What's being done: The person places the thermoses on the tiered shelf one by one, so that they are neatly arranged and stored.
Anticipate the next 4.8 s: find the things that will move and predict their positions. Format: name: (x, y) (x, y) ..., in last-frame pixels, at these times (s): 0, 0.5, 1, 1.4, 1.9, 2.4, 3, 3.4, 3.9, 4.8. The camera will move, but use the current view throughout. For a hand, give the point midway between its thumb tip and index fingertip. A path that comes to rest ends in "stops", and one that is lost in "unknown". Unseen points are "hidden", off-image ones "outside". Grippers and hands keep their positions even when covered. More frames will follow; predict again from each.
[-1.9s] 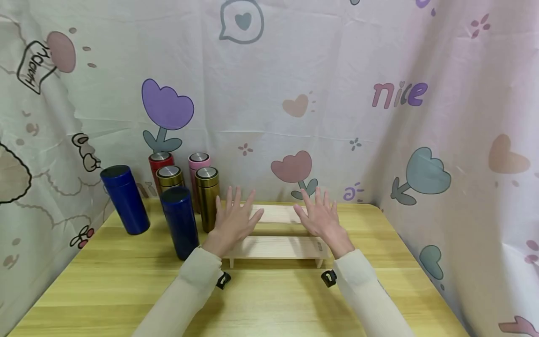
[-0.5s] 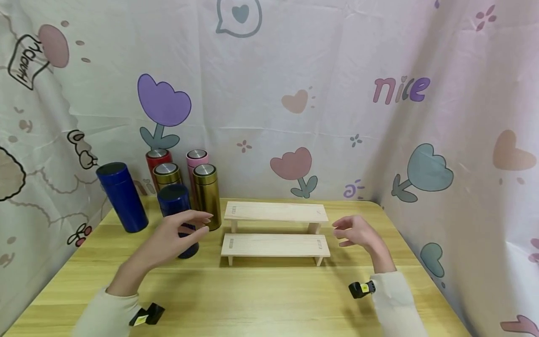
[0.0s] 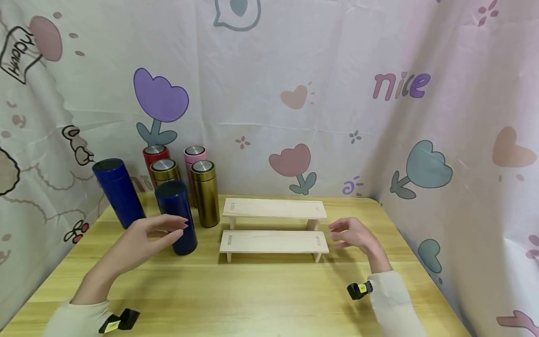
blue thermos: (176, 216) (176, 216) (176, 216) (176, 216) (176, 218) (176, 218) (176, 218) (176, 217) (177, 217) (181, 206)
left hand: (177, 230) (156, 226) (157, 219) (159, 219) (164, 221) (168, 220) (171, 220) (171, 218) (171, 217) (174, 206)

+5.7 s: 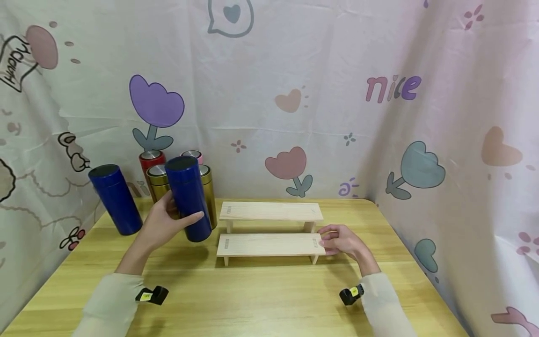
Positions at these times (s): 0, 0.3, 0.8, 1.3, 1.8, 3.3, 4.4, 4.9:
blue thermos: (189, 198) (193, 195) (205, 192) (213, 187) (231, 182) (280, 177) (304, 178) (310, 179)
left hand: (183, 200) (188, 196) (200, 194) (208, 188) (227, 182) (276, 179) (300, 180) (305, 181)

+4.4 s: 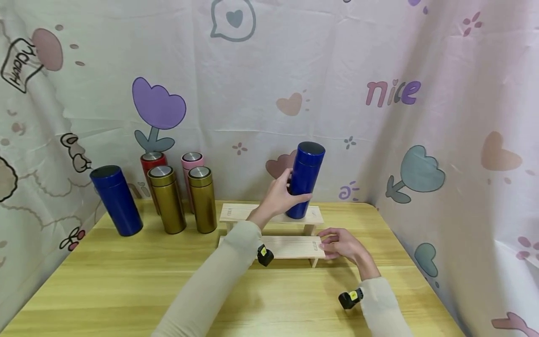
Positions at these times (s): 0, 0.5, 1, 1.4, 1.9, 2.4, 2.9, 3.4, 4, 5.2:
blue thermos: (304, 181) (310, 181) (314, 183) stops

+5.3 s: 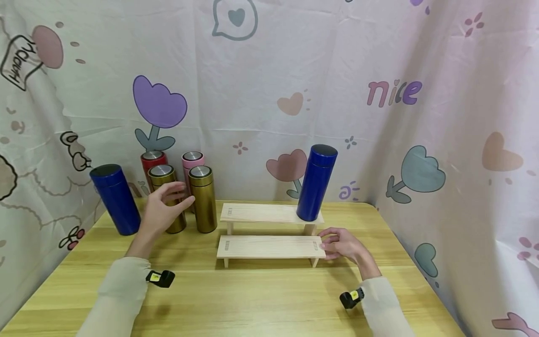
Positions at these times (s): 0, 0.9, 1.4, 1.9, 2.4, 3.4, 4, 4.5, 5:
left hand: (180, 191) (188, 192) (191, 192) (193, 194) (194, 195) (196, 196) (196, 192) (194, 190) (192, 189)

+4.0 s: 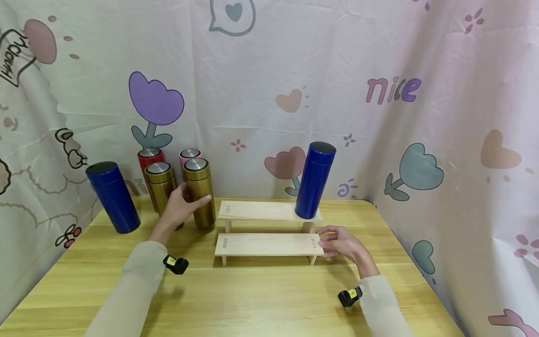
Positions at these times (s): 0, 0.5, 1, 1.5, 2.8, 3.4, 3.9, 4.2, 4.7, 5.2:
gold thermos: (200, 193) (199, 192) (197, 190) (194, 185) (200, 171) (211, 171) (221, 172) (226, 172) (233, 172) (245, 172)
left hand: (193, 190) (191, 188) (190, 187) (188, 183) (194, 168) (206, 168) (218, 170) (223, 169) (230, 170) (242, 169)

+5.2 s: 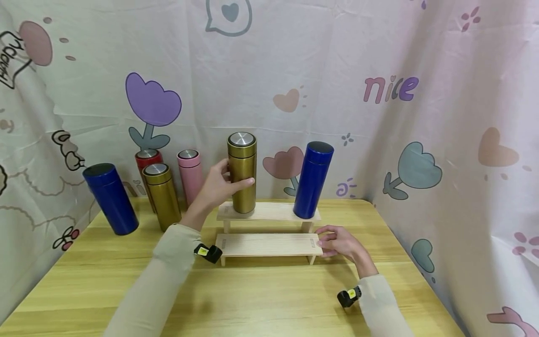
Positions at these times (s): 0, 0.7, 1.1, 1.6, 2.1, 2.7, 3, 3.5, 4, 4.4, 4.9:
gold thermos: (243, 172) (257, 173) (264, 174) (270, 175) (274, 176) (278, 178) stops
left hand: (240, 170) (255, 171) (262, 172) (269, 173) (273, 173) (277, 174) stops

